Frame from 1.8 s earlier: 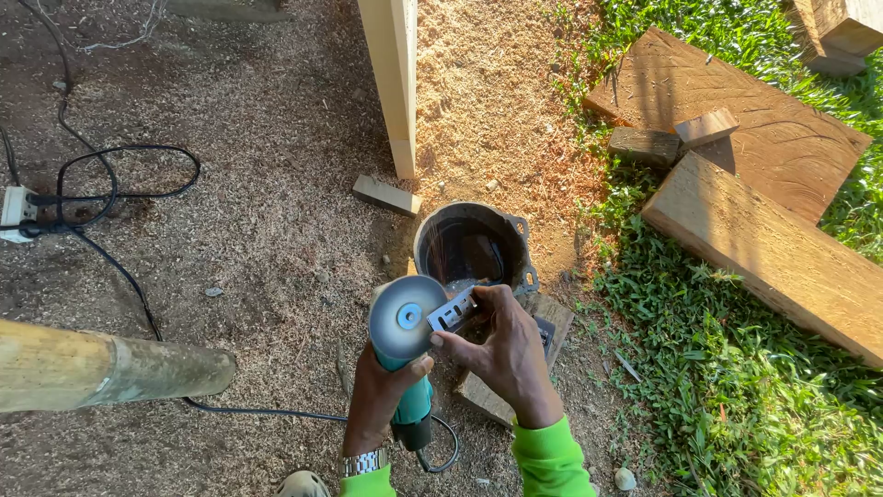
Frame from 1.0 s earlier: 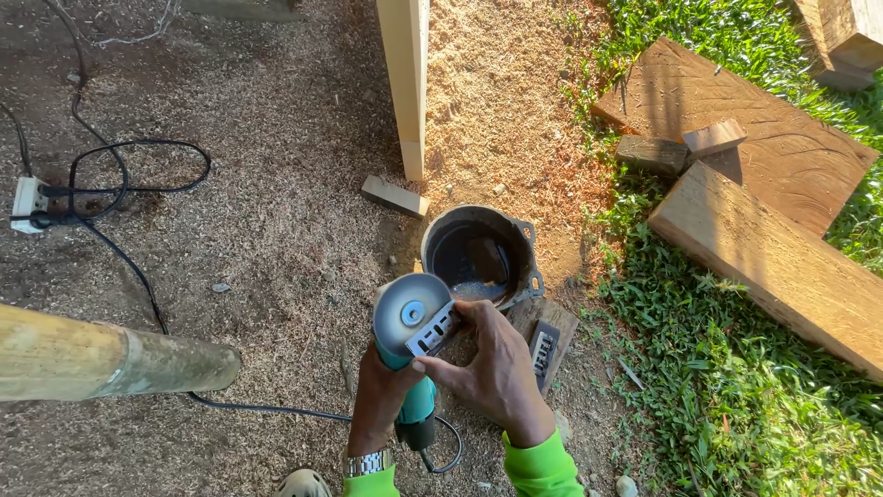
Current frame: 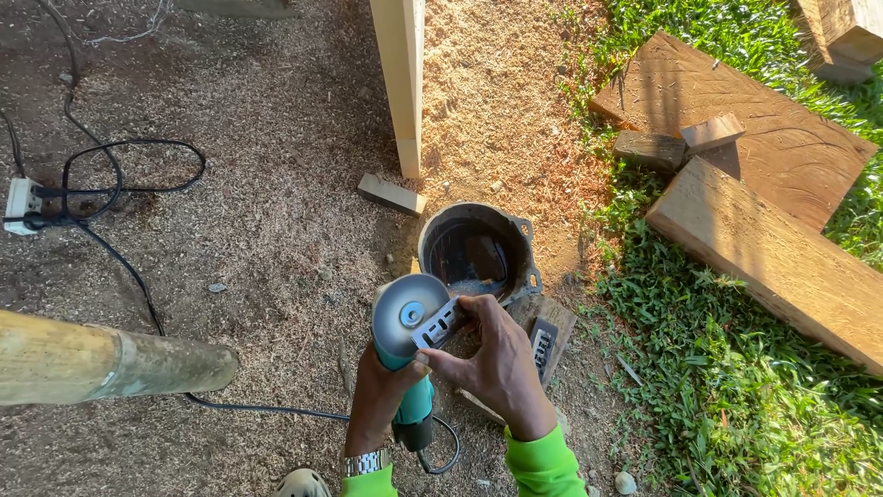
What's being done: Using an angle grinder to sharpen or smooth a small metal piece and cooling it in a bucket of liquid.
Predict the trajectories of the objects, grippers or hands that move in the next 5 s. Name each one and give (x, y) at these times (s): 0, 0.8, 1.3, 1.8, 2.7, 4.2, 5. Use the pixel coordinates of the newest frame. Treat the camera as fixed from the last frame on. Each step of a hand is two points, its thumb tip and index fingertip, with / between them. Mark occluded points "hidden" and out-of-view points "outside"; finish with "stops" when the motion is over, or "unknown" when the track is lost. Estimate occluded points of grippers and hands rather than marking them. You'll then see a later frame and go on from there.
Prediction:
slotted metal blade holder: (437, 324) (454, 315) (442, 330) (438, 334) (450, 324) (438, 333) (445, 327)
right hand: (422, 356)/(463, 300) (436, 344)/(477, 297) (430, 362)/(466, 303) (423, 370)/(459, 304) (436, 356)/(474, 301) (423, 371)/(462, 303) (434, 360)/(471, 302)

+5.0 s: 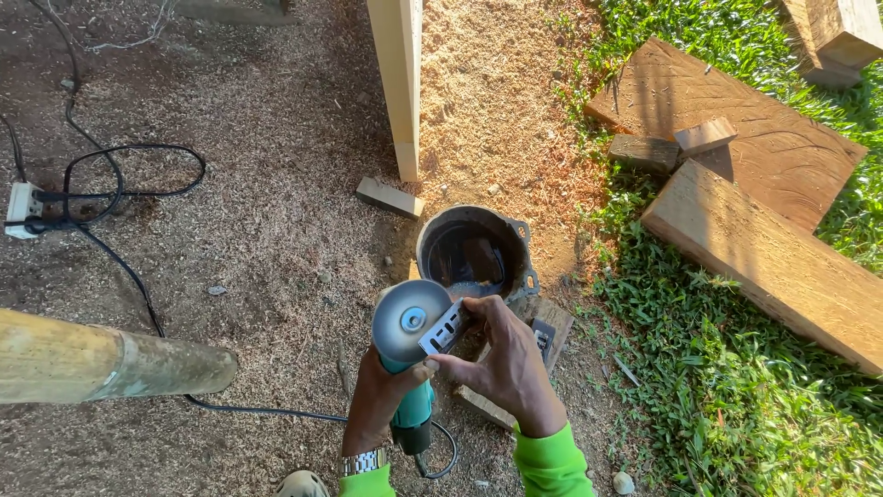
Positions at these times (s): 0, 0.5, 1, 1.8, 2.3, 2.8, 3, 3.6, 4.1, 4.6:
slotted metal blade holder: (443, 329) (453, 319) (460, 314) (470, 307) (519, 300) (523, 316) (520, 318) (511, 318) stops
right hand: (432, 361)/(469, 303) (437, 352)/(476, 299) (444, 343)/(482, 296) (453, 335)/(496, 292) (549, 309)/(507, 286) (559, 311)/(500, 314) (558, 312)/(498, 314) (549, 312)/(489, 313) (548, 312)/(494, 305) (552, 311)/(489, 317)

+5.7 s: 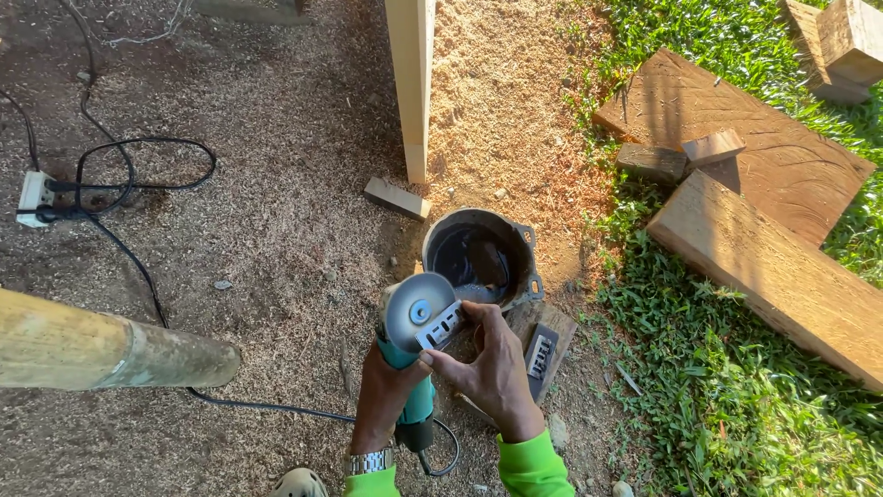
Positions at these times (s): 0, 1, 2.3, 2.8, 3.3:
teal angle grinder: (415, 355) (415, 357) (415, 359) (415, 360) (391, 357)
slotted metal blade holder: (440, 327) (438, 329) (451, 323) (460, 319) (529, 292)
right hand: (423, 358)/(464, 304) (421, 360)/(460, 304) (434, 350)/(474, 303) (441, 345)/(481, 302) (517, 298)/(545, 290)

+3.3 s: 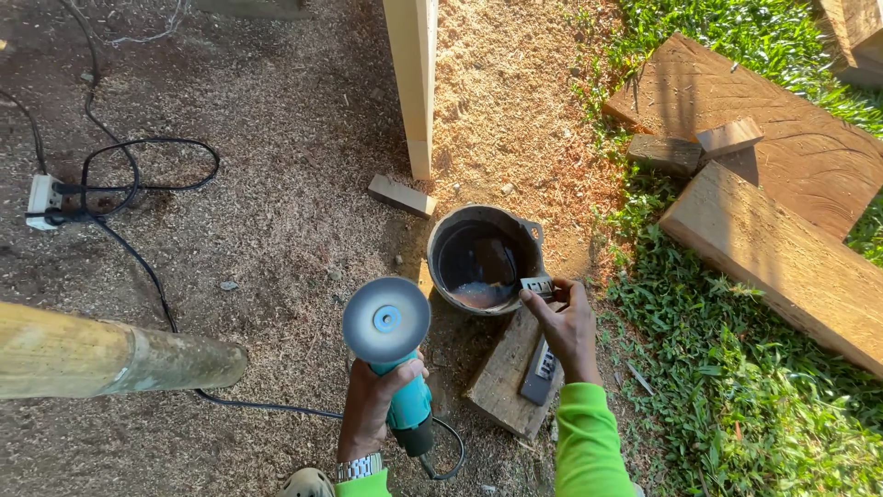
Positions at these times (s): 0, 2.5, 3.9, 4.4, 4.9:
teal angle grinder: (395, 359) (358, 337) (383, 373) stops
slotted metal blade holder: (538, 287) hidden (384, 366) stops
left hand: (416, 366)/(413, 340) (325, 425)/(315, 406) (389, 373)/(375, 349) (397, 366)/(376, 341) (406, 367)/(378, 342)

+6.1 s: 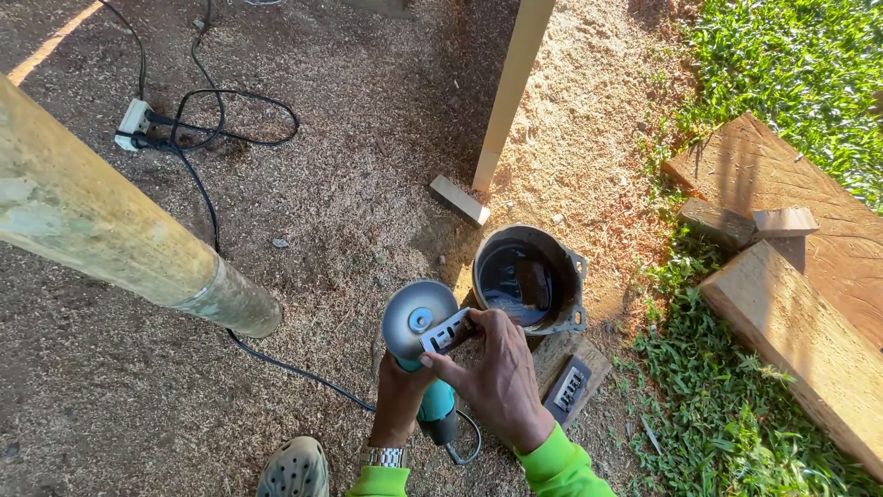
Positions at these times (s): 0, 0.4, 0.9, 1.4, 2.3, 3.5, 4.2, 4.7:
slotted metal blade holder: (448, 331) (452, 328) (454, 325) (461, 320) (469, 314) (479, 308) (451, 331) (446, 332)
right hand: (425, 365)/(474, 315) (431, 358)/(477, 311) (434, 354)/(479, 310) (440, 349)/(484, 306) (445, 341)/(495, 301) (455, 331)/(506, 298) (431, 366)/(479, 313) (424, 370)/(473, 315)

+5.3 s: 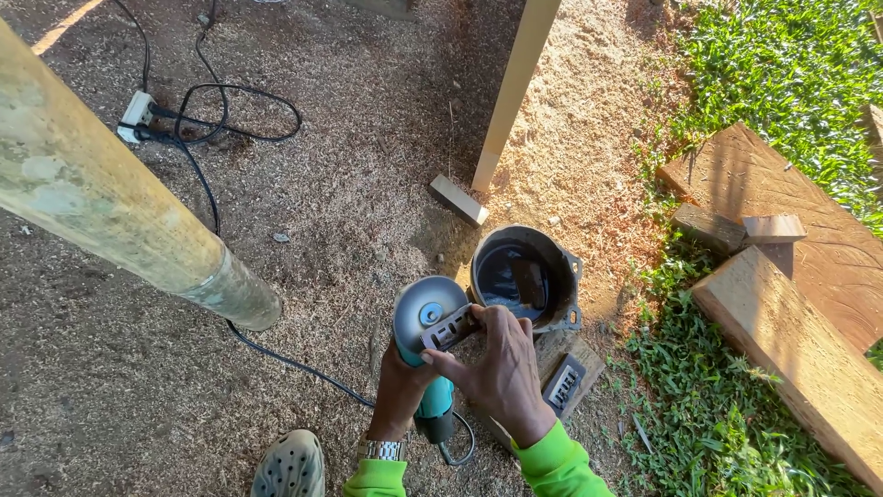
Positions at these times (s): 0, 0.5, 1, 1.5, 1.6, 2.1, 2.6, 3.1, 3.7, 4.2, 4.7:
slotted metal blade holder: (448, 329) (452, 326) (459, 322) (463, 318) (466, 318) (470, 314) (475, 311) (485, 307) (452, 331) stops
right hand: (427, 363)/(475, 310) (430, 361)/(476, 308) (438, 354)/(482, 306) (442, 350)/(488, 304) (443, 348)/(489, 304) (448, 344)/(495, 302) (453, 339)/(501, 298) (461, 333)/(510, 295) (430, 364)/(478, 310) stops

